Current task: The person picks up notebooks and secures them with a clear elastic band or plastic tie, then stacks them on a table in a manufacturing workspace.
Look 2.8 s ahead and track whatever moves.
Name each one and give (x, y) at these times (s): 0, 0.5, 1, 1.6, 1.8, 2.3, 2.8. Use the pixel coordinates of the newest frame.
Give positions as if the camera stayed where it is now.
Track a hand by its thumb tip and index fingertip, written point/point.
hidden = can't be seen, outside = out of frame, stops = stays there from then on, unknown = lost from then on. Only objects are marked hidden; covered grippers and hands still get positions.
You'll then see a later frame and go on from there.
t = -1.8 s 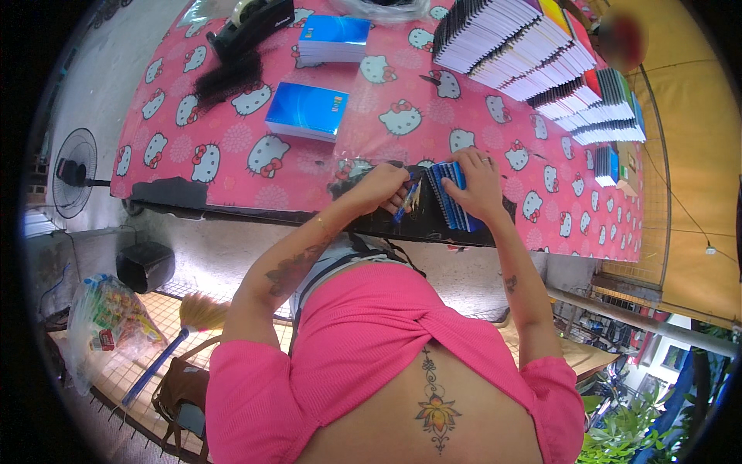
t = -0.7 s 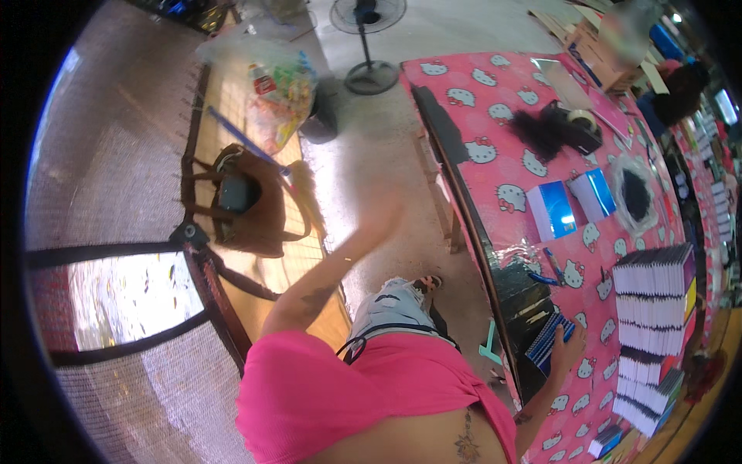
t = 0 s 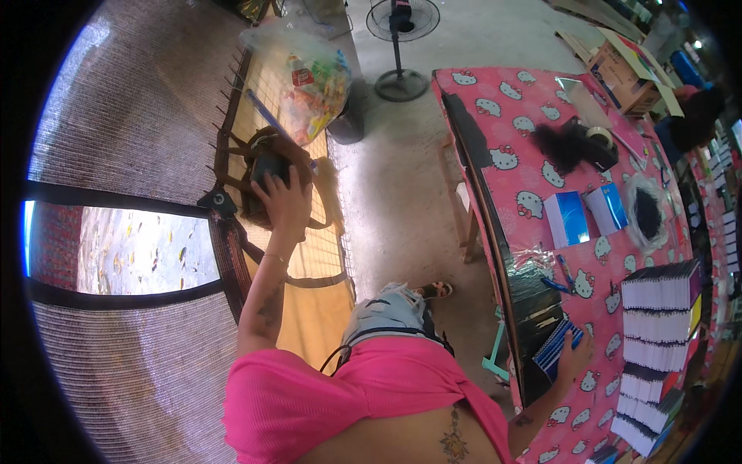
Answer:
bunch of small blue spiral notebooks: (555, 348) (564, 351) (562, 354) (546, 371) (540, 371) (531, 371) (554, 361)
left hand: (308, 184)/(290, 164) (495, 342)/(505, 328) (494, 393)/(507, 384) (530, 384)/(520, 384) (523, 372)/(511, 374) (544, 357)/(531, 353) (576, 347)/(568, 346)
right hand: (571, 334)/(584, 328) (595, 322)/(587, 324) (585, 337)/(583, 334) (565, 376)/(562, 372) (549, 387)/(544, 383) (522, 388)/(519, 382) (545, 369)/(534, 362)

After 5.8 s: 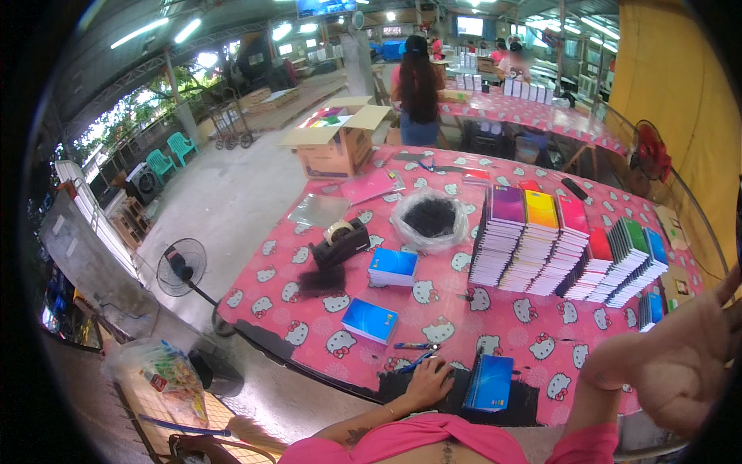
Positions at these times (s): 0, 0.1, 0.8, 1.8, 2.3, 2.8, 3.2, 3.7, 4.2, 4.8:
blue-handled cutting pliers: (420, 353) (420, 353) (420, 353) (420, 353) (420, 353) (423, 353) (430, 349) (437, 372) (458, 369) (467, 402)
left hand: (452, 380)/(451, 368) (452, 380)/(451, 368) (450, 379)/(450, 366) (454, 378)/(453, 366) (453, 373)/(448, 371) (437, 365)/(429, 345) (431, 357)/(428, 340) (437, 361)/(444, 360) (466, 370)/(464, 377) (465, 414)/(472, 406)

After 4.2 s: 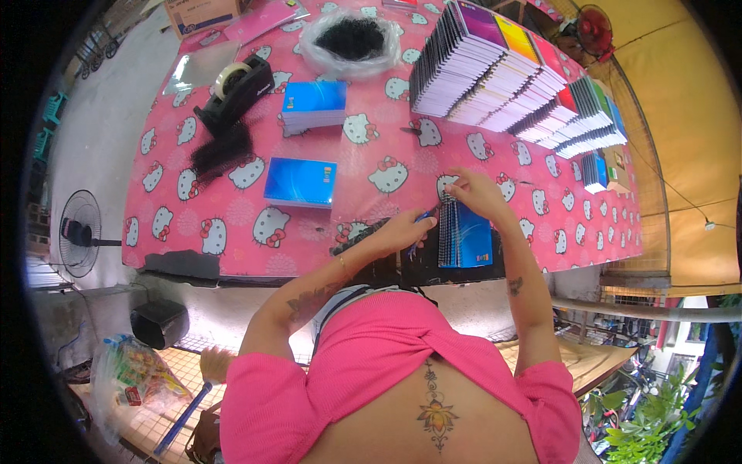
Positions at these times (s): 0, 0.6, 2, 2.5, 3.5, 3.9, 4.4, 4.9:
bunch of small blue spiral notebooks: (466, 234) (458, 238) (451, 250) stops
blue-handled cutting pliers: (423, 223) (446, 265) (426, 242) (431, 246) (423, 240) (419, 251) stops
left hand: (433, 222)/(430, 230) (449, 277)/(449, 265) (433, 235)/(427, 249) (437, 245)/(433, 255) (429, 235)/(425, 246) (424, 241)/(423, 253) (426, 239)/(423, 251) (425, 236)/(423, 249)
right hand: (450, 190)/(455, 174) (467, 231)/(469, 212) (433, 203)/(431, 198) (436, 196)/(434, 193) (427, 207)/(427, 200) (426, 199)/(424, 189) (424, 209)/(422, 201) (424, 213)/(422, 204)

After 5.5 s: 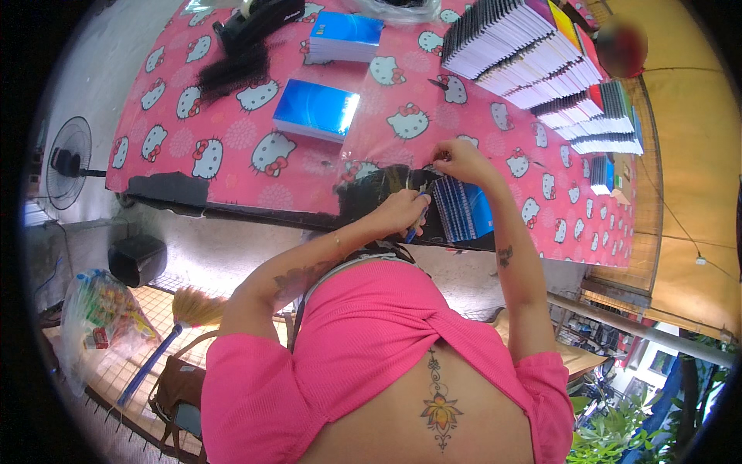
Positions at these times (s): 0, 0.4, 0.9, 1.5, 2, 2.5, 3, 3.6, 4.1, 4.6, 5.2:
blue-handled cutting pliers: (419, 208) (422, 203) (420, 204) (419, 200) (418, 211) (416, 213) (418, 205) (389, 212) (379, 207) (409, 211) (398, 216)
black spiral coil clippings: (442, 157) (438, 159) (438, 159) (438, 158) (432, 156) (429, 159) (427, 156) (432, 105) hidden hidden hidden
left hand: (430, 197)/(424, 212) (433, 191)/(427, 207) (432, 192)/(425, 208) (431, 192)/(422, 207) (429, 191)/(423, 206) (425, 197)/(421, 212) (427, 190)/(423, 205) (398, 186)/(401, 196) (386, 191)/(387, 193) (413, 200)/(411, 196) (405, 195)/(407, 197)
right hand: (435, 165)/(435, 160) (433, 172)/(432, 163) (433, 172)/(433, 163) (433, 171)/(432, 162) (430, 171)/(428, 160) (430, 173)/(426, 164) (429, 172)/(425, 163) (434, 92)/(427, 90) (443, 36)/(429, 38) (460, 173)/(473, 143) (445, 183)/(456, 163)

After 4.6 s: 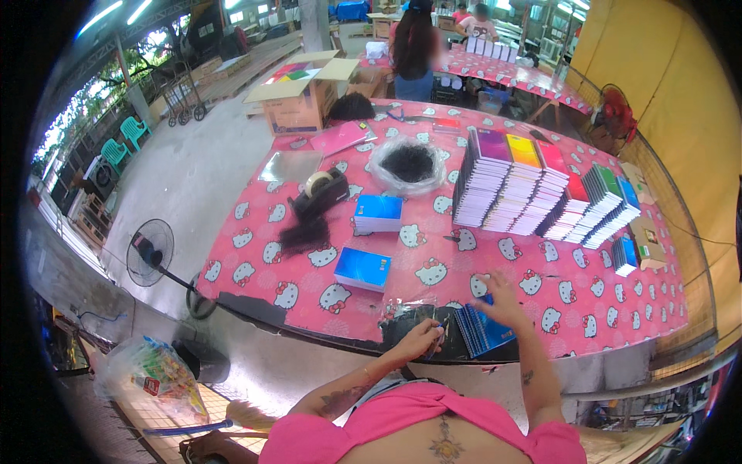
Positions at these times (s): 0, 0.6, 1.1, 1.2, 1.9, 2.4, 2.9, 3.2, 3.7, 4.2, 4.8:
blue-handled cutting pliers: (438, 339) (429, 342) (449, 326) (450, 326) (452, 317) (447, 328) (450, 314) (446, 330) (445, 331) stops
left hand: (439, 329)/(441, 328) (432, 326)/(436, 328) (450, 313)/(451, 323) (450, 310)/(453, 321) (452, 315)/(451, 319) (448, 311)/(452, 322) (451, 314)/(449, 306) (446, 311)/(449, 324) (443, 313)/(447, 325) stops
right hand: (474, 302)/(481, 277) (465, 314)/(472, 296) stops

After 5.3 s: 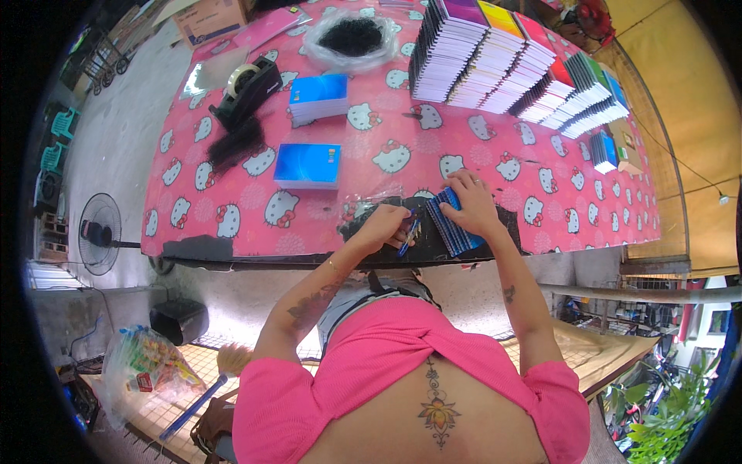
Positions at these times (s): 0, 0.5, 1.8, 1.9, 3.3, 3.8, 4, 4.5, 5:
blue-handled cutting pliers: (410, 231) (406, 226) (374, 174) stops
left hand: (410, 211)/(412, 222) (408, 209)/(406, 214) (435, 214)/(433, 215) (435, 214)/(433, 214) (450, 246)/(453, 178) (460, 254)/(479, 204) (475, 256)/(491, 206) (447, 244)/(441, 183) (442, 242)/(436, 190)
right hand: (445, 206)/(447, 185) (445, 205)/(447, 185) (463, 208)/(458, 197) (463, 209)/(457, 198) (433, 249)/(462, 205) (462, 230)/(459, 206) (446, 241)/(463, 206) (434, 246)/(452, 208) (436, 246)/(453, 209)

